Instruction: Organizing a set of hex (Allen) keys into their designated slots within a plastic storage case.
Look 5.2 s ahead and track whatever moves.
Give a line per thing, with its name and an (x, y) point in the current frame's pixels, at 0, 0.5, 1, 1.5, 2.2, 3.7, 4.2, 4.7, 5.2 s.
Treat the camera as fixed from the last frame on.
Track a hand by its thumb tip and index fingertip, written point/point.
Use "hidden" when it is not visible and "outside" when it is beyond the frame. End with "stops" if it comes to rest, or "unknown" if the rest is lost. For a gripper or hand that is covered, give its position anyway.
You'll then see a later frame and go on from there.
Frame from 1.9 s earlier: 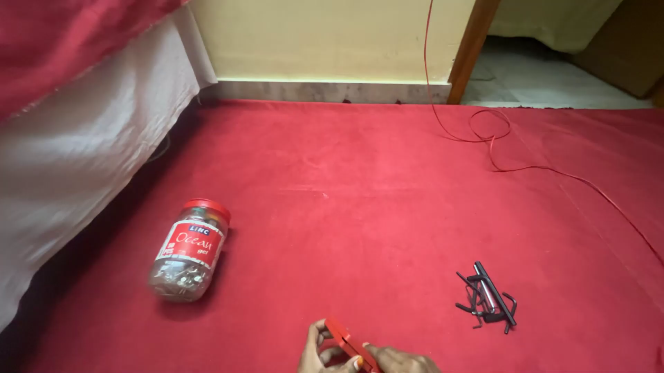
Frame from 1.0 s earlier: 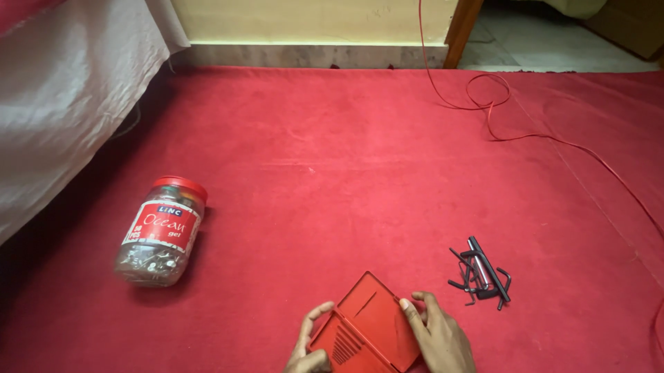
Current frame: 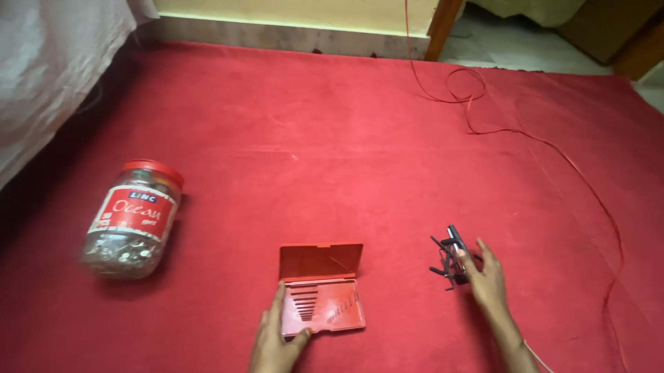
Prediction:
red plastic hex key case: (322, 287) (321, 286) (317, 292) (319, 292) (319, 292) (319, 289) (319, 292) (329, 302) (344, 315)
bunch of hex keys: (454, 260) (419, 285) (388, 357) stops
largest black hex key: (458, 239) (423, 268) (395, 327) (395, 327) (395, 327) (391, 322) (426, 300) (419, 281) (359, 320)
second-largest black hex key: hidden hidden hidden hidden (424, 338) (448, 328) stops
left hand: (307, 332)/(278, 279) (310, 335)/(275, 281) (307, 342)/(273, 282) (306, 348)/(280, 284) (306, 346)/(280, 284) (306, 343)/(280, 280) (308, 348)/(282, 283) (311, 362)/(291, 295) outside/(307, 308)
right hand: (463, 252)/(483, 240) (426, 293)/(428, 264) (427, 319)/(416, 301) (408, 322)/(399, 316) (415, 314)/(407, 307) (394, 334)/(396, 318) (422, 305)/(421, 298) (424, 300)/(418, 274) (365, 325)/(358, 316)

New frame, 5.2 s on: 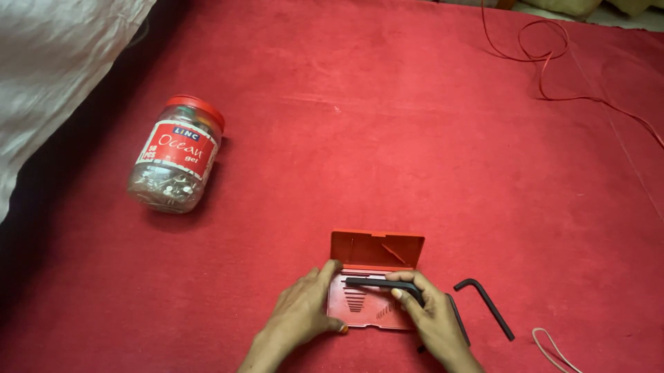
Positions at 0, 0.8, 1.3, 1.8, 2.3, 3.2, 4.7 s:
red plastic hex key case: (375, 277) (371, 278) (367, 275) (363, 272) (364, 269) (362, 270) (346, 256)
largest black hex key: (388, 284) (381, 278) (378, 275) (374, 272) (372, 270) (370, 270) (358, 257)
left hand: (342, 333)/(337, 266) (344, 289)/(340, 275) (346, 286)/(339, 270) (338, 277)/(330, 272) (334, 278)/(331, 272) (335, 292)/(335, 272) (304, 262)/(310, 225)
right hand: (395, 290)/(388, 280) (404, 295)/(394, 266) (403, 291)/(398, 253) (426, 271)/(420, 255) (409, 286)/(402, 270) (400, 297)/(393, 265) (483, 285)/(477, 275)

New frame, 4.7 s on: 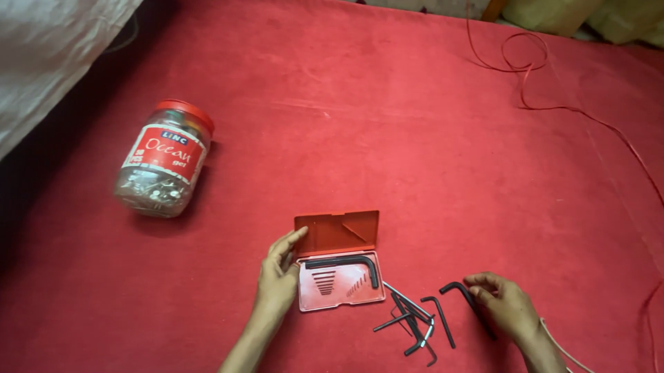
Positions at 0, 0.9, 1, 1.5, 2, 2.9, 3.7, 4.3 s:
second-largest black hex key: (471, 303) (481, 291) (489, 286) (405, 281) (361, 268) (350, 269) stops
left hand: (298, 264)/(304, 228) (322, 265)/(330, 259) (331, 268)/(339, 264) (368, 295)/(373, 279) (330, 275)/(330, 263) (316, 276)/(320, 268) (310, 277)/(316, 271) (308, 286)/(314, 283)
right hand: (475, 289)/(469, 280) (477, 291)/(471, 283) (487, 284)/(482, 273) (429, 281)/(429, 269) (392, 293)/(390, 267) (383, 294)/(380, 279) (383, 293)/(377, 276) (379, 298)/(373, 283)

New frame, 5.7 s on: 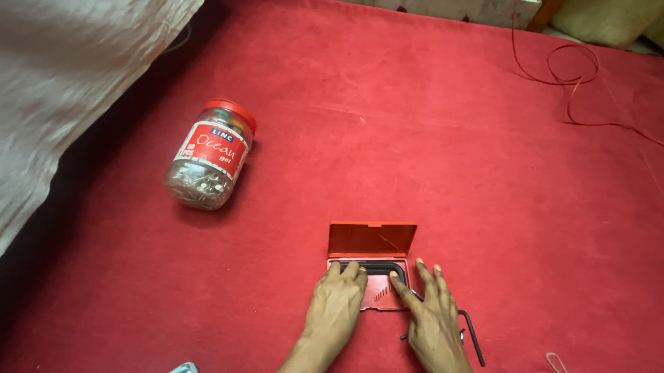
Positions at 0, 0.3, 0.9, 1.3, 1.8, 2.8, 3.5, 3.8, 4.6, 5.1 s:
medium black hex key: hidden hidden hidden (440, 334) (440, 334) (443, 347) (457, 303) (457, 280) (378, 296) (398, 300)
left hand: (356, 287)/(357, 271) (356, 289)/(357, 276) (354, 289)/(358, 274) (354, 290)/(360, 274) (362, 285)/(368, 278) (365, 283)/(370, 275) (375, 296)/(382, 287) (382, 302)/(389, 294) (377, 284)/(381, 291) (388, 303)/(395, 316)
right hand: (422, 320)/(392, 272) (421, 310)/(393, 276) (425, 308)/(402, 274) (477, 289)/(465, 271) (455, 322)/(459, 325) (428, 313)/(436, 310) (464, 279)/(465, 274) (477, 272)/(478, 265) (403, 310)/(406, 302) (415, 304)/(408, 296)

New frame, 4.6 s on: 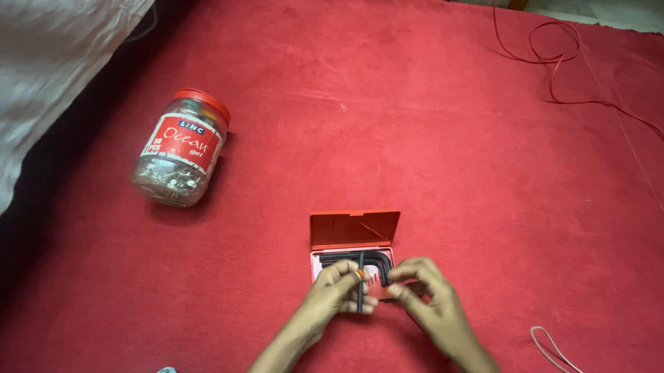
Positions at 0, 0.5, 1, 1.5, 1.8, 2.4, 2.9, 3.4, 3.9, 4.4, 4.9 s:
medium black hex key: (361, 283) (381, 286) (377, 274) (377, 278) (378, 278) (377, 276) (362, 269) stops
left hand: (359, 270)/(364, 278) (371, 290)/(378, 302) (358, 283)/(358, 277) (356, 283)/(355, 275) (359, 284)/(359, 274) (354, 281)/(349, 275) (337, 277)/(332, 276) (335, 275)/(327, 269) (340, 292)/(337, 280) (343, 315)/(337, 269) (342, 305)/(341, 278)
right hand: (386, 296)/(388, 288) (399, 289)/(391, 281) (406, 283)/(402, 276) (402, 287)/(400, 278) (404, 289)/(402, 279) (404, 286)/(406, 274) (396, 288)/(394, 278) (395, 295)/(384, 276) (398, 305)/(382, 276) stops

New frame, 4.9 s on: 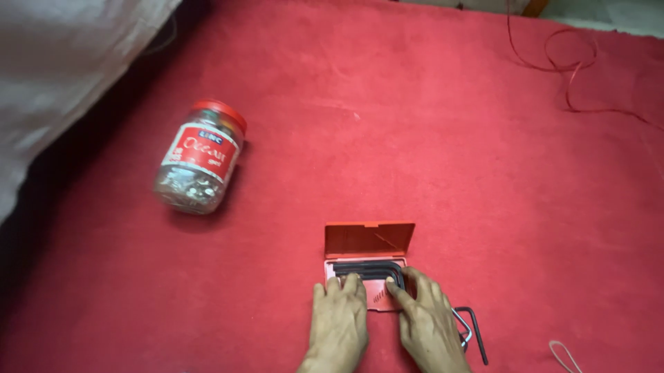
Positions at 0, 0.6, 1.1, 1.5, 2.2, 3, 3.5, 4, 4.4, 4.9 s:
slim black hex key: (477, 331) (477, 331) (477, 331) (483, 329) (482, 332) (479, 306) (419, 307) (388, 281) (373, 279) (374, 279)
left hand: (354, 312)/(353, 285) (354, 304)/(351, 284) (345, 273)/(345, 264) (328, 274)/(322, 261) (327, 277)/(322, 262) (329, 263)/(312, 244) (389, 312)/(396, 312) (362, 286)/(365, 280) (347, 282)/(348, 274) (350, 280)/(350, 274)
right hand: (408, 311)/(392, 280) (412, 315)/(388, 285) (484, 291)/(476, 289) (479, 311)/(477, 312) (470, 312)/(482, 312) (484, 292)/(477, 296) (438, 297)/(431, 298) (425, 287)/(409, 277) (428, 285)/(418, 273) (422, 288)/(412, 278)

